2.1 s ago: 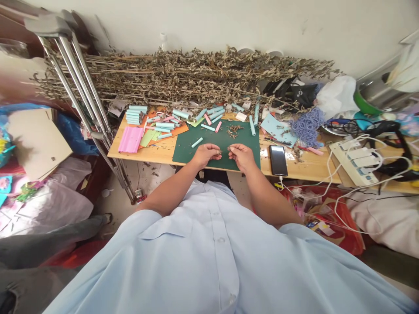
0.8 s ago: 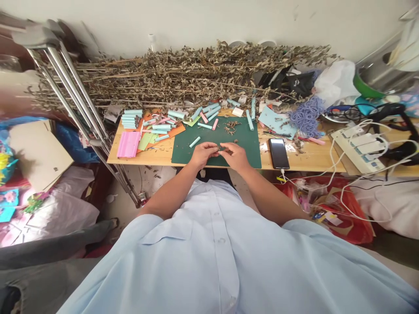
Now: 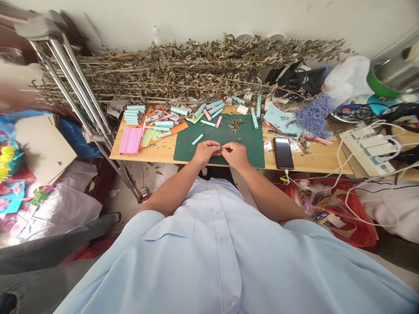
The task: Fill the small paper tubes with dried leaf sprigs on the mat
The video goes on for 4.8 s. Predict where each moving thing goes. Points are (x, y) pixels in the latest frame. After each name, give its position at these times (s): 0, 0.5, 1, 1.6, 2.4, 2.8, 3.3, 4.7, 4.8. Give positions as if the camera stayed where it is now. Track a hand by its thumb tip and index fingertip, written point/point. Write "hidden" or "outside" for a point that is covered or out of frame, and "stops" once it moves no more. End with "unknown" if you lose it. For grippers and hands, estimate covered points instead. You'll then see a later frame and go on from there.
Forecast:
right hand: (223, 149)/(221, 149) (226, 146)/(227, 145) (247, 143)/(243, 143) (246, 141)/(243, 140) (224, 148)/(220, 148) (224, 150)/(221, 151) (222, 149)/(223, 148) (236, 139)/(231, 139) (238, 137)/(233, 137)

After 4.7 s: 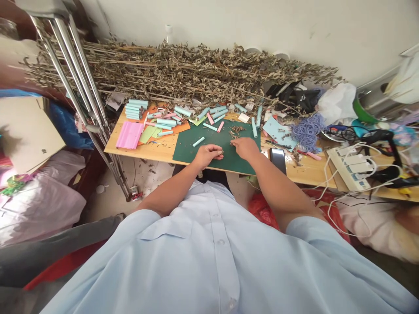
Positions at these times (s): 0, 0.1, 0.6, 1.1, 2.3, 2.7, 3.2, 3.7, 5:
right hand: (235, 145)/(230, 145) (237, 143)/(232, 142) (222, 152)/(219, 149) (224, 153)/(221, 154) (220, 150)/(220, 150) (220, 151)/(220, 151) (230, 140)/(228, 139) (229, 145)/(223, 144) (224, 152)/(221, 149)

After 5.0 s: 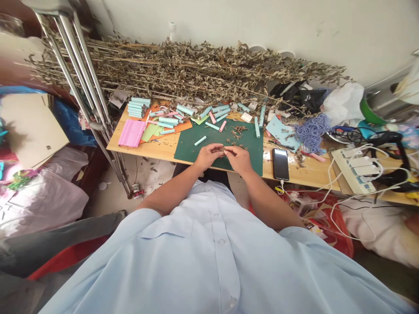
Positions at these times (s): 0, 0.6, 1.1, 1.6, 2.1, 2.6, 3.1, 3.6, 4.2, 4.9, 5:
right hand: (226, 151)/(223, 149) (226, 153)/(222, 152) (224, 151)/(222, 151) (233, 151)/(230, 150) (234, 153)/(229, 153) (236, 151)/(232, 151) (223, 153)/(220, 147) (226, 150)/(222, 151) (224, 153)/(220, 151) (224, 152)/(220, 155) (224, 153)/(220, 156)

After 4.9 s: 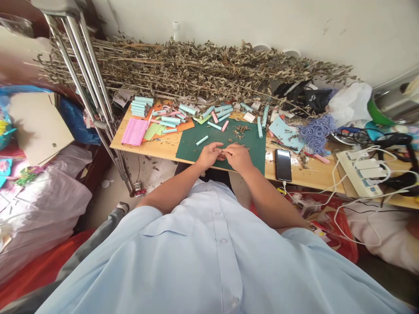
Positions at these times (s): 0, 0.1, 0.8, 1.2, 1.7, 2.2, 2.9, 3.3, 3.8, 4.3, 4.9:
light blue paper tube: (202, 140) (202, 140) (202, 140) (202, 140) (202, 140) (202, 140) (202, 140) (202, 140) (205, 139) (214, 145) (217, 153)
small bunch of dried leaf sprigs: (222, 152) (222, 152) (221, 152) (222, 150) (222, 151) (222, 150) (222, 150) (222, 152) (232, 156) (232, 156) (227, 151)
left hand: (224, 150)/(223, 146) (224, 150)/(224, 146) (223, 151)/(225, 146) (224, 147)/(222, 146) (224, 147)/(223, 145) (224, 148)/(222, 145) (223, 147)/(224, 145) (223, 149)/(224, 145) (202, 143)/(204, 136) (214, 146)/(216, 141) (218, 154)/(220, 152)
right hand: (226, 151)/(221, 155) (225, 152)/(221, 156) (224, 153)/(222, 159) (222, 152)/(219, 151) (221, 151)/(221, 153) (222, 152)/(221, 151) (223, 151)/(220, 151) (224, 153)/(220, 155) (233, 153)/(233, 152) (233, 155)/(233, 153) (228, 150)/(228, 148)

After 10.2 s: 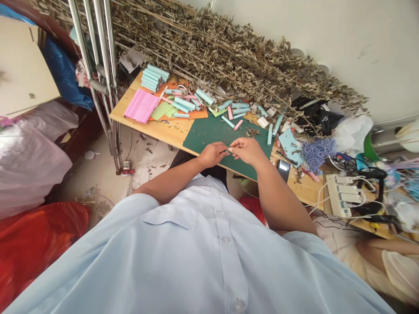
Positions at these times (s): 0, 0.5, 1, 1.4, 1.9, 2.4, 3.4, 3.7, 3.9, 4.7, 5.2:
right hand: (228, 150)/(231, 148) (227, 152)/(230, 151) (227, 155)/(229, 152) (230, 148)/(231, 147) (230, 155)/(231, 147) (230, 148)/(229, 150) (238, 153)/(233, 151) (228, 150)/(226, 146) (236, 162)/(232, 158) (243, 151)/(241, 150) (244, 155)/(244, 150)

